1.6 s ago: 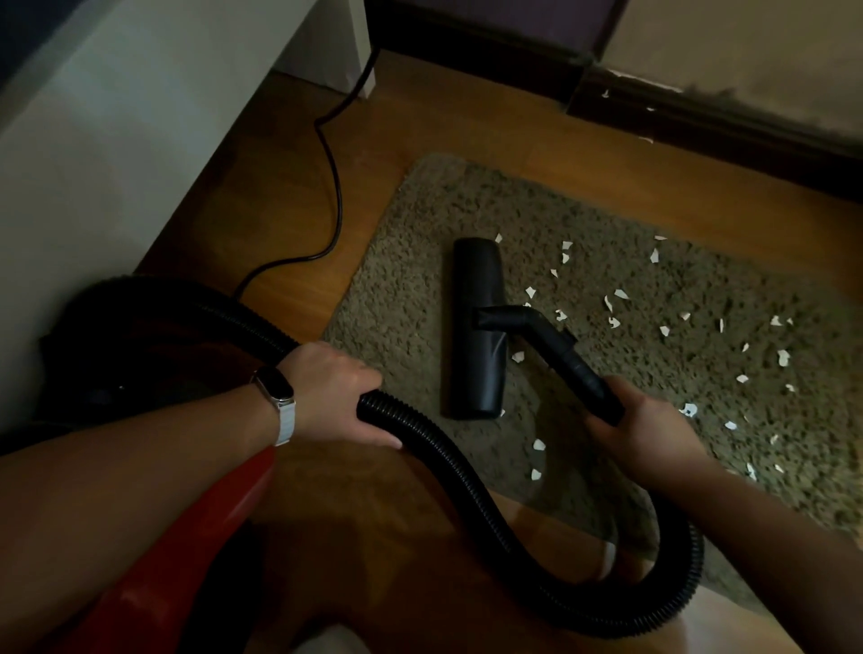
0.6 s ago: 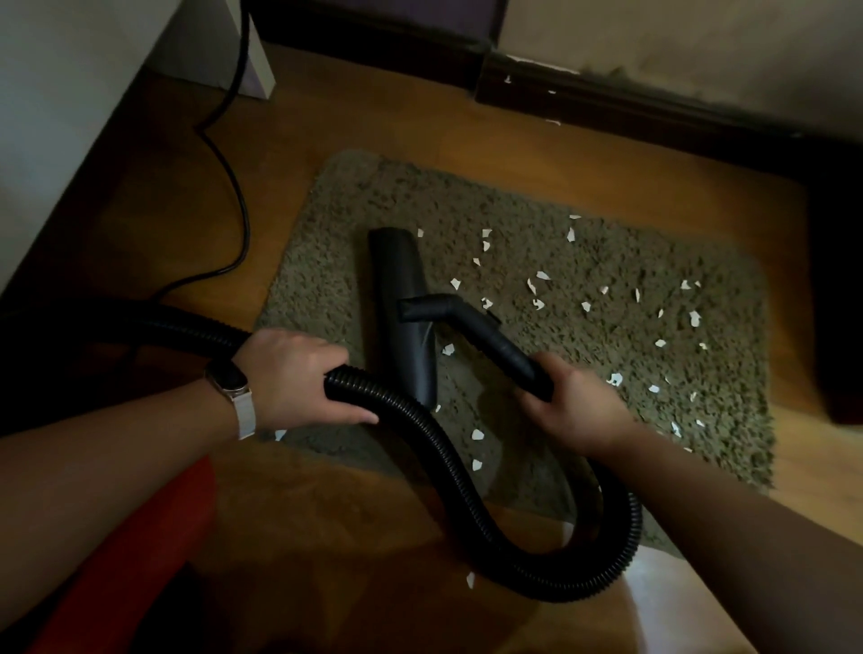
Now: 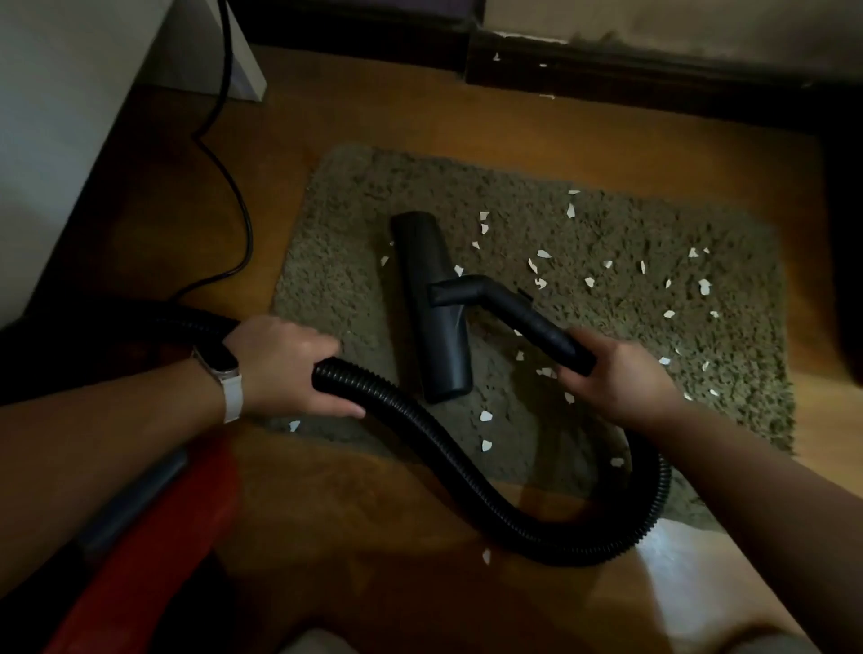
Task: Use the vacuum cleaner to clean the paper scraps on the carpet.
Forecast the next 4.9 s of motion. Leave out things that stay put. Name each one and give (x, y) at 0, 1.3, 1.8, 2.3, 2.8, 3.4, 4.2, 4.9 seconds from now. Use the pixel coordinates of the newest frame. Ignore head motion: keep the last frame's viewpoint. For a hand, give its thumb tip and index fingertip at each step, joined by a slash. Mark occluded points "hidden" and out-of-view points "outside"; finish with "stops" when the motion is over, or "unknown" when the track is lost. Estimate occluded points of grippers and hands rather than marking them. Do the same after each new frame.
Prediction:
black vacuum hose with floor nozzle: (437, 295) (276, 400) (312, 351) (445, 273) (397, 297) (432, 278) (422, 221) (432, 234)
left hand: (354, 409)/(321, 370) (300, 493)/(257, 448) (302, 484)/(257, 442) (330, 387)/(277, 364) (366, 374)/(317, 354) (381, 374)/(337, 343) (366, 351)/(330, 323) (374, 345)/(335, 322)
right hand: (559, 369)/(557, 345) (410, 413)/(401, 375) (447, 383)/(440, 348) (561, 347)/(564, 321) (517, 354)/(516, 332) (546, 342)/(545, 316) (527, 286)/(529, 270) (538, 308)/(537, 281)

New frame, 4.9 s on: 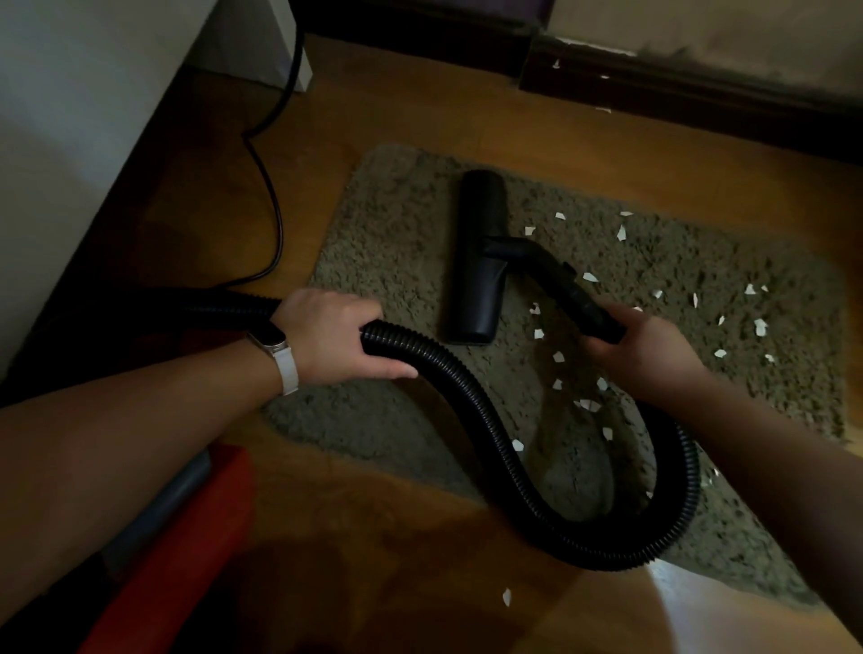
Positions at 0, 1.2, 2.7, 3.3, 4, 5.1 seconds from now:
black vacuum hose with floor nozzle: (481, 249) (582, 232) (575, 259) (674, 240) (677, 226) (544, 249)
left hand: (414, 367)/(370, 335) (478, 373)/(424, 335) (484, 377)/(426, 340) (533, 373)/(472, 324) (537, 368)/(474, 321) (525, 366)/(467, 320)
right hand: (585, 337)/(585, 308) (660, 330)/(663, 315) (665, 371)/(664, 357) (729, 355)/(736, 348) (743, 339)/(746, 325) (649, 331)/(645, 316)

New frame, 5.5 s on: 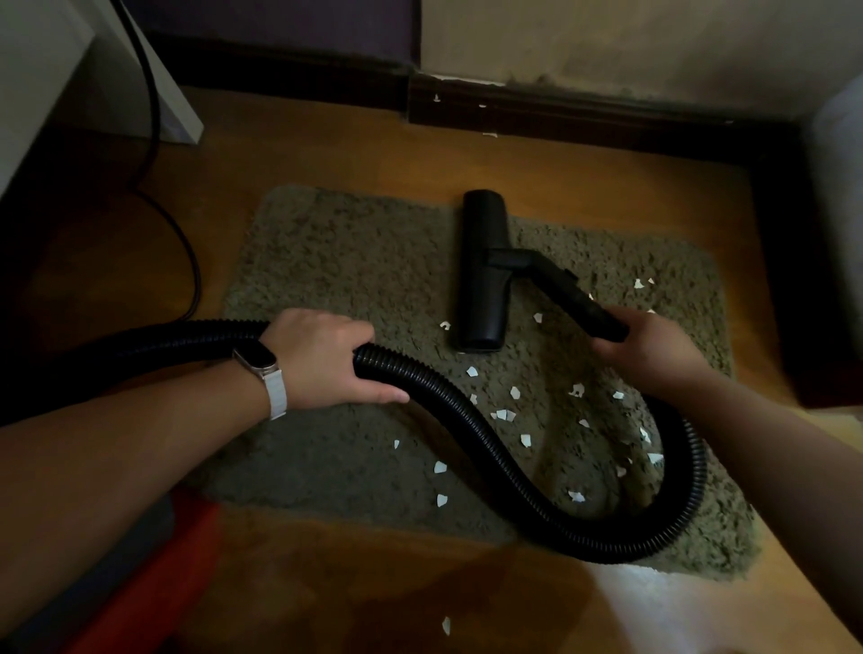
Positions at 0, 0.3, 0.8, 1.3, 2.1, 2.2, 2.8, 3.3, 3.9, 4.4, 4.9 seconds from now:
black vacuum hose with floor nozzle: (485, 262) (494, 288) (457, 335) (493, 348) (442, 433) (443, 452) (372, 468) (461, 406) (467, 451) (451, 446) (415, 459)
left hand: (405, 394)/(360, 358) (417, 412)/(372, 370) (402, 489)/(365, 426) (396, 500)/(365, 431) (379, 556)/(345, 484) (374, 565)/(346, 485) (354, 600)/(318, 519) (383, 529)/(348, 468) (386, 532)/(363, 466) (392, 547)/(369, 471) (398, 542)/(368, 473)
right hand: (594, 339)/(591, 320) (601, 373)/(596, 353) (578, 414)/(571, 391) (611, 439)/(607, 415) (601, 478)/(581, 434) (600, 487)/(579, 437) (528, 479)/(507, 425) (609, 459)/(593, 413) (634, 522)/(611, 460) (601, 514)/(586, 453) (560, 502)/(546, 441)

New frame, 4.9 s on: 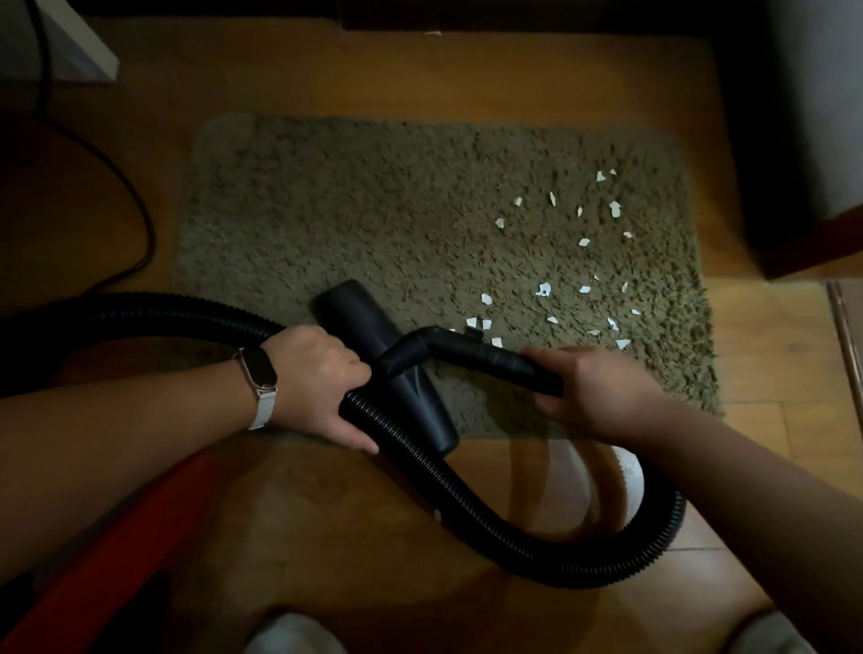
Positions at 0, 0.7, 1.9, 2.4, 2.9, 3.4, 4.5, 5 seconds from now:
black vacuum hose with floor nozzle: (386, 367) (439, 306) (532, 294) (572, 291) (519, 277) (582, 203) (524, 199) (526, 200)
left hand: (378, 441)/(343, 386) (381, 433)/(341, 383) (437, 402)/(403, 355) (438, 396)/(406, 351) (429, 401)/(393, 353) (432, 335)/(385, 298) (429, 371)/(402, 322) (482, 440)/(489, 411)
right hand: (529, 388)/(513, 336) (584, 370)/(574, 324) (652, 393)/(650, 355) (670, 406)/(669, 374) (630, 375)/(630, 344) (661, 310)/(666, 296) (613, 298)/(614, 278) (616, 296)/(620, 285)

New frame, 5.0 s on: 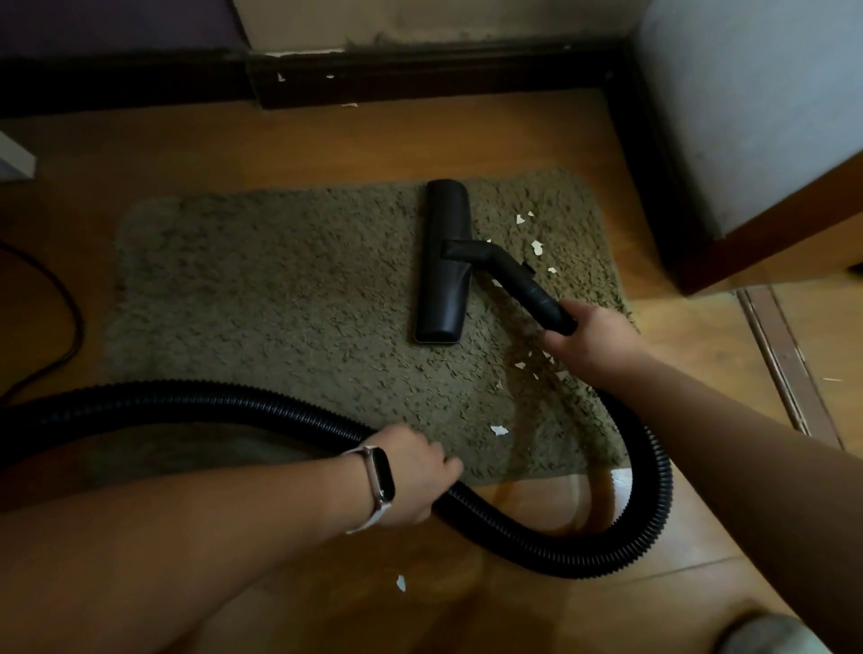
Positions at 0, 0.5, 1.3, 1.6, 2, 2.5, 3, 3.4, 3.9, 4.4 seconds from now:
black vacuum hose with floor nozzle: (446, 253) (474, 247) (531, 217) (565, 208) (531, 230) (575, 227) (562, 234) (508, 254) (555, 235) (457, 295)
left hand: (436, 496)/(440, 463) (456, 383)/(435, 342) (541, 424)/(461, 390) (558, 408)/(483, 390) (555, 409)/(487, 391) (568, 425)/(494, 401) (560, 421)/(490, 394) (557, 426)/(488, 401) (557, 422)/(491, 396) (548, 444)/(485, 415)
right hand: (545, 333)/(548, 321) (581, 328)/(580, 313) (646, 275)/(655, 273) (672, 269)/(671, 260) (628, 276)/(625, 260) (676, 290)/(676, 280) (654, 290)/(657, 285) (609, 290)/(602, 274) (649, 283)/(649, 275) (567, 297)/(556, 277)

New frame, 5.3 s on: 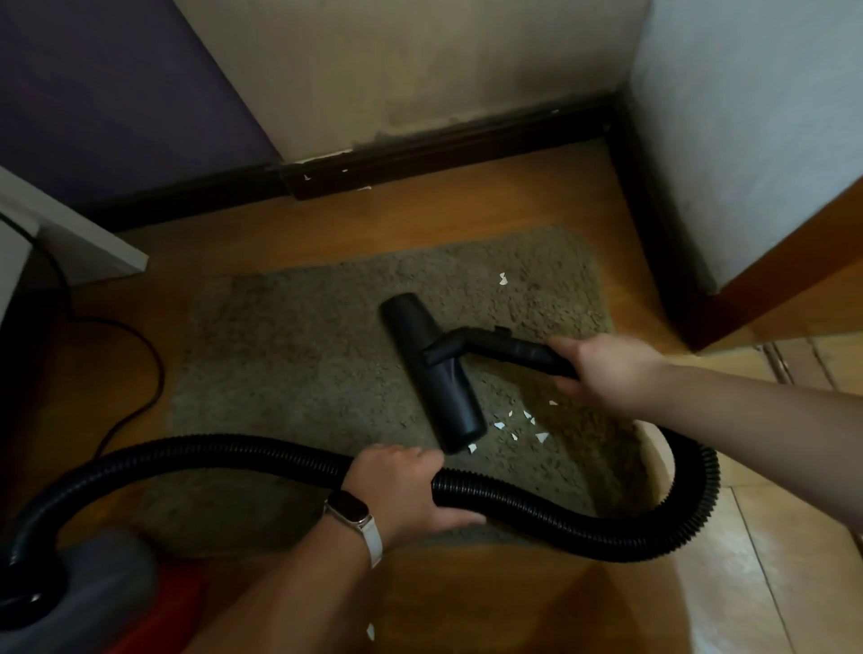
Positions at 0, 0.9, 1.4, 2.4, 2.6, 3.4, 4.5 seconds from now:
black vacuum hose with floor nozzle: (433, 361) (497, 260) (449, 314) (433, 458) (448, 444) (482, 418) (475, 437)
left hand: (484, 515)/(432, 477) (486, 499)/(431, 465) (489, 499)/(433, 469) (504, 575)/(453, 536) (504, 589)/(450, 546) (508, 585)/(453, 548) (504, 559)/(457, 509)
right hand: (552, 379)/(547, 353) (595, 308)/(606, 306) (564, 333)/(561, 312) (561, 434)/(531, 392) (580, 423)/(551, 384) (625, 417)/(601, 378) (611, 430)/(585, 382)

